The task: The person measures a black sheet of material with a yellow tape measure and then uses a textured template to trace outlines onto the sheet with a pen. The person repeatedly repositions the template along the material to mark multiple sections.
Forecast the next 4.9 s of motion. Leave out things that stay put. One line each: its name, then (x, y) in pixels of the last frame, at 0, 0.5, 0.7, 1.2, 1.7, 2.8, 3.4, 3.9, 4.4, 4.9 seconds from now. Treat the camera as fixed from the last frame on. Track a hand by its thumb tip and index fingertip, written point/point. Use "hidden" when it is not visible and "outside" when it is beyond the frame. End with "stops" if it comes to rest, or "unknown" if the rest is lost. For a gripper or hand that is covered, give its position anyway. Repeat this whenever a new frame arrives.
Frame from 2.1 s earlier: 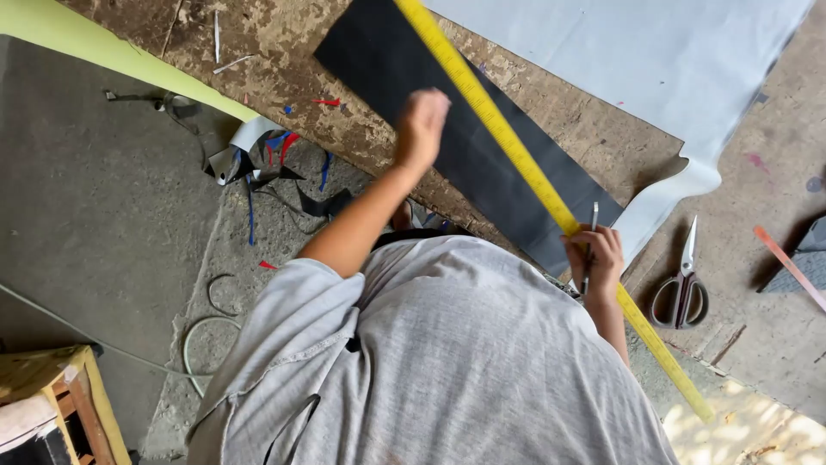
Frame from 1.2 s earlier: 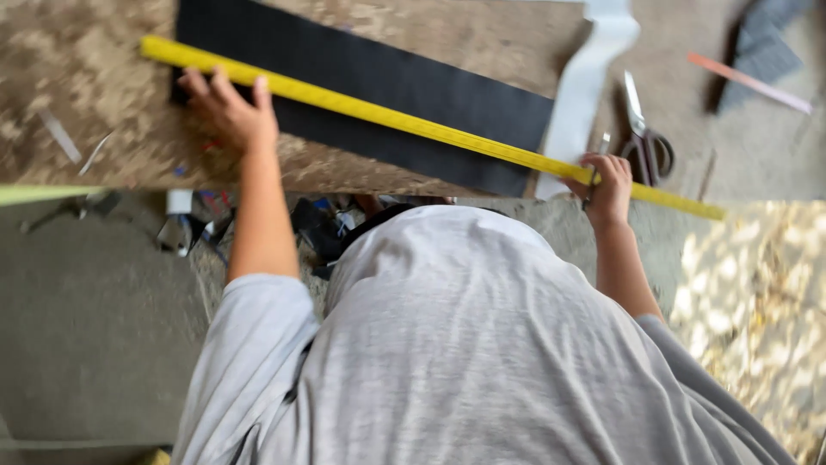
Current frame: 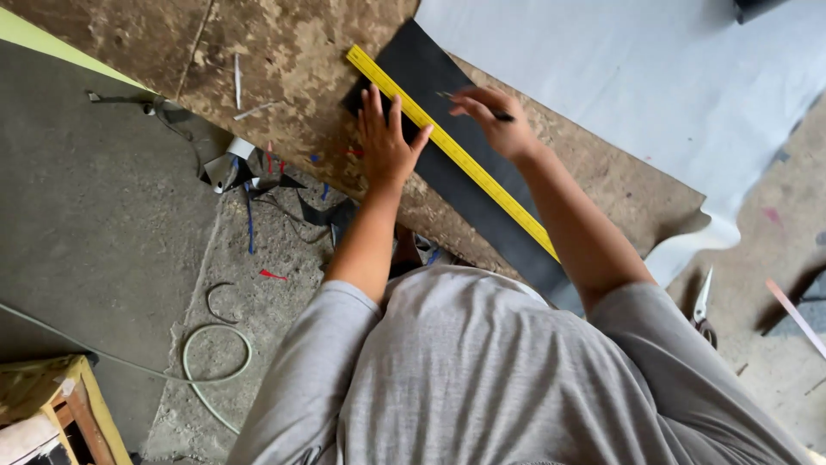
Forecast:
long yellow ruler: (527, 222) (501, 180) (514, 196) (606, 255) outside hidden (819, 427) stops
black sheet strip: (467, 168) (467, 168) (467, 168) (467, 168) (483, 159) (412, 163) (425, 137) (431, 161) (472, 178) (478, 157)
black and silver pen: (478, 106) (445, 93) (540, 190) (616, 272) outside hidden hidden (787, 304) (709, 305) (621, 199)
textured trapezoid template: (803, 314) (803, 314) (803, 314) (803, 314) (803, 314) (797, 309) (799, 298) (802, 283) (704, 280) (608, 183)
left hand: (432, 125)/(396, 91) (437, 118)/(409, 91) (439, 118)/(408, 85) (466, 135)/(461, 112) (580, 312)/(609, 285) (461, 299)/(452, 297) (473, 215)/(477, 214) (433, 77)/(432, 53) (550, 107)/(556, 96) (481, 217)/(508, 180)
right hand: (463, 99)/(452, 98) (435, 89)/(428, 96) (526, 181)/(531, 193) (598, 277)/(605, 276) outside (784, 278)/outside unknown

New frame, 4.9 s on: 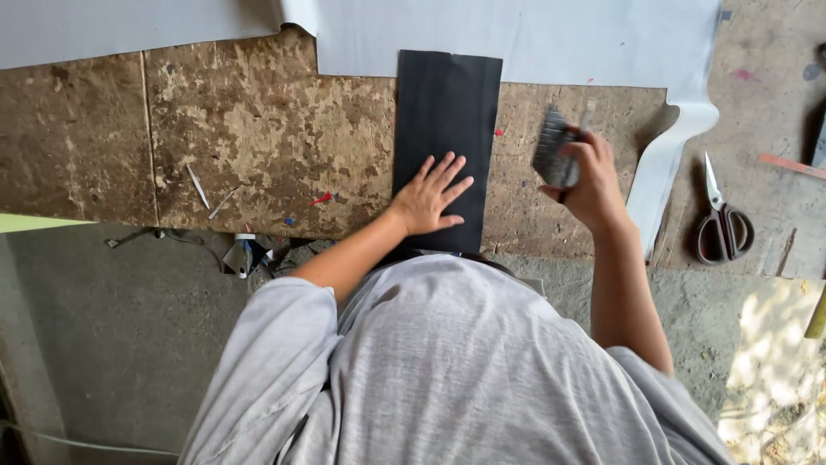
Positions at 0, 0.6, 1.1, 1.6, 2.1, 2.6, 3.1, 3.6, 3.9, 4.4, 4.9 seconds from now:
black and silver pen: (577, 155) (490, 100) (492, 93) (489, 81) (489, 80) (490, 79) (493, 78) (494, 77) (495, 71) (434, 70) (450, 100)
textured trapezoid template: (555, 149) (452, 101) (451, 79) (447, 68) (446, 66) (445, 66) (448, 69) (452, 68) (452, 68) (453, 61) (453, 61)
left hand: (463, 222)/(472, 178) (446, 181)/(447, 161) (411, 76)/(410, 57) (407, 62)/(410, 48) (404, 56)/(404, 37) (404, 55)/(402, 34) (407, 59)/(407, 41) (422, 52)/(433, 52) (436, 60)/(465, 56) (467, 58)/(445, 57) (472, 55)/(440, 60)
right hand: (542, 191)/(567, 152) (464, 130)/(476, 99) (457, 110)/(480, 92) (455, 99)/(477, 80) (457, 96)/(477, 79) (458, 96)/(476, 80) (461, 97)/(479, 79) (467, 92)/(481, 75) (471, 81)/(483, 65) (420, 66)/(419, 65) (443, 95)/(442, 98)

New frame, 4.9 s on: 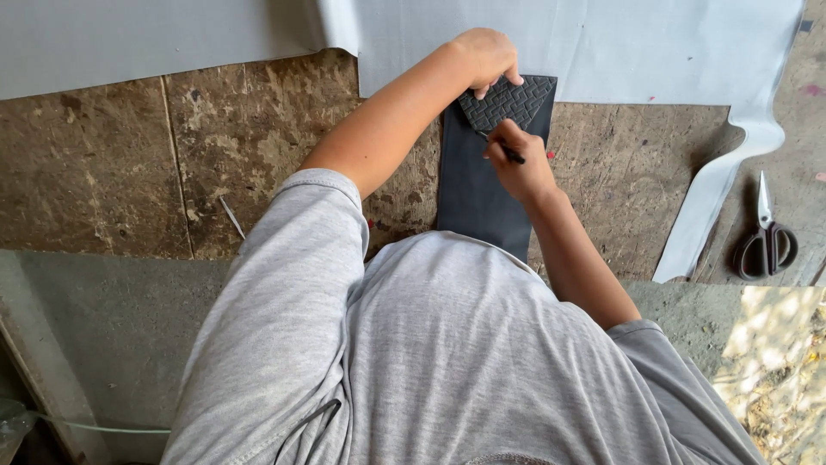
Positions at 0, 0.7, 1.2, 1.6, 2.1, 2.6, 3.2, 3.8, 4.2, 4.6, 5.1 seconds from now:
black and silver pen: (505, 150) (580, 134) (577, 107) (589, 162) (513, 157) (549, 168) (557, 131) (554, 130) (554, 132) (557, 128) (578, 113)
textured trapezoid template: (502, 103) (502, 103) (502, 103) (500, 100) (476, 133) (486, 156) (496, 111) (496, 111) (495, 112) (496, 110) (493, 105)
left hand: (520, 85)/(486, 92) (513, 86)/(506, 84) (508, 85)/(514, 78) (469, 114)/(482, 64) (443, 110)/(475, 99) (443, 183)/(442, 158) (450, 132)/(455, 122) (449, 132)/(454, 122) (450, 132)/(455, 123) (451, 132)/(456, 125) (502, 157)/(513, 131)
right hand: (496, 143)/(496, 147) (572, 133)/(565, 135) (573, 104)/(567, 106) (581, 147)/(574, 143) (457, 186)/(498, 163) (500, 188)/(534, 171) (530, 137)/(540, 134) (531, 135)/(538, 134) (531, 135)/(538, 134) (532, 133)/(539, 134) (559, 108)/(560, 98)

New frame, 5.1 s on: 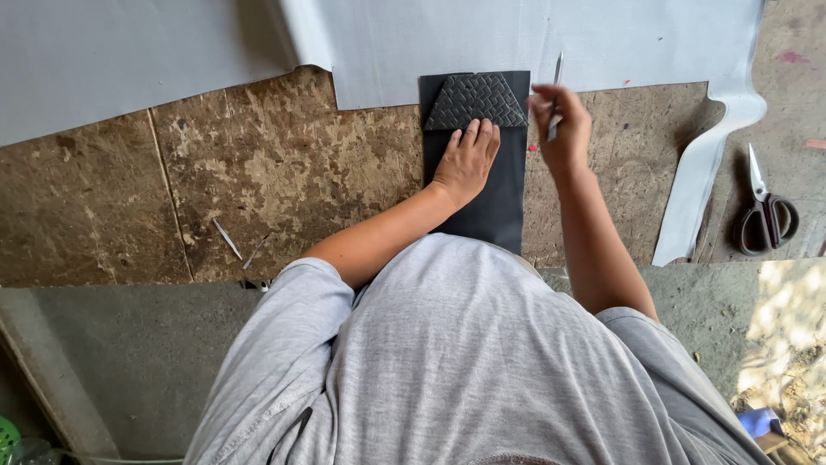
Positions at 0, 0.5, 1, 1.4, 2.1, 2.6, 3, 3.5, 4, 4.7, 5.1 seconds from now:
black and silver pen: (555, 101) (445, 81) (498, 30) (536, 80) (572, 209) (543, 192) (525, 191) (533, 190) (534, 169) stops
textured trapezoid template: (475, 102) (475, 102) (475, 102) (475, 102) (481, 114) (465, 167) (471, 202) (473, 187) (475, 169) stops
left hand: (488, 153)/(496, 126) (489, 154)/(494, 123) (489, 147)/(497, 117) (494, 153)/(498, 118) (485, 139)/(470, 107) (432, 185)/(451, 170) (428, 193)/(444, 169) (429, 171)/(430, 163) (430, 155)/(432, 148) (427, 150)/(429, 143) (427, 148)/(429, 144)
right hand: (535, 98)/(535, 88) (434, 89)/(436, 91) (482, 35)/(480, 44) (526, 76)/(521, 83) (560, 185)/(557, 185) (488, 214)/(523, 195) (477, 220)/(507, 198) (485, 215)/(513, 194) (483, 195)/(512, 174) (478, 192)/(507, 172) (477, 191)/(508, 171)

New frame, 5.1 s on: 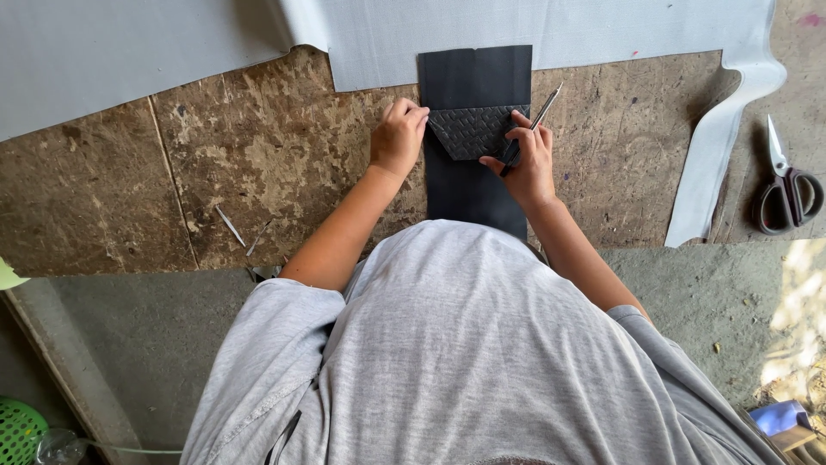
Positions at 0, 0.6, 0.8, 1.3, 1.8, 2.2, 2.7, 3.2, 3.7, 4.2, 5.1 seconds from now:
black and silver pen: (533, 127) (532, 122) (533, 121) (490, 169) (457, 148) (481, 164) (554, 125) (525, 170) (541, 180) (568, 172) (553, 190)
textured trapezoid template: (474, 132) (478, 129) (480, 127) (477, 118) (477, 118) (477, 118) (477, 118) (482, 120) (491, 184) (504, 199) (486, 199)
left hand: (426, 119)/(428, 114) (458, 108)/(462, 102) (474, 113)/(466, 108) (454, 112)/(468, 105) (449, 102)/(470, 97) (462, 93)/(493, 93) (481, 94)/(483, 87) (465, 124)/(495, 84) (488, 189)/(487, 184) (474, 201)/(479, 183) (442, 225)/(447, 198)
right hand: (478, 159)/(509, 136) (479, 152)/(510, 133) (480, 152)/(510, 132) (472, 154)/(458, 147) (443, 143)/(434, 138) (469, 154)/(455, 156) (554, 116)/(532, 118) (523, 157)/(505, 159) (519, 174)/(532, 181) (519, 185)/(548, 177) (508, 221)/(531, 210)

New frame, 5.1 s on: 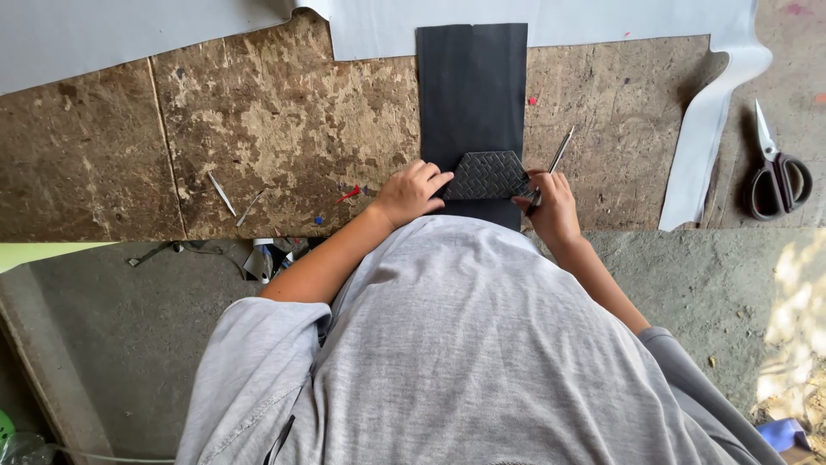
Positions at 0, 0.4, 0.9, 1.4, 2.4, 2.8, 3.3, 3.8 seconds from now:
black and silver pen: (554, 165) (538, 121) (541, 115) (543, 115) (543, 117) (543, 114) (564, 98) (554, 108)
textured trapezoid template: (487, 176) (473, 121) (475, 115) stops
left hand: (443, 204)/(448, 175) (432, 148)/(437, 136) (433, 142)/(437, 133) (433, 141)/(438, 133) (435, 140)/(439, 132) (464, 140)/(470, 129) (484, 142)/(495, 123) (484, 138)/(497, 118)
right hand: (509, 198)/(531, 185) (500, 145)/(518, 139) (503, 138)/(521, 133) (504, 137)/(523, 133) (505, 138)/(523, 135) (505, 135)/(523, 132) (563, 85)/(547, 80) (541, 87)/(524, 103)

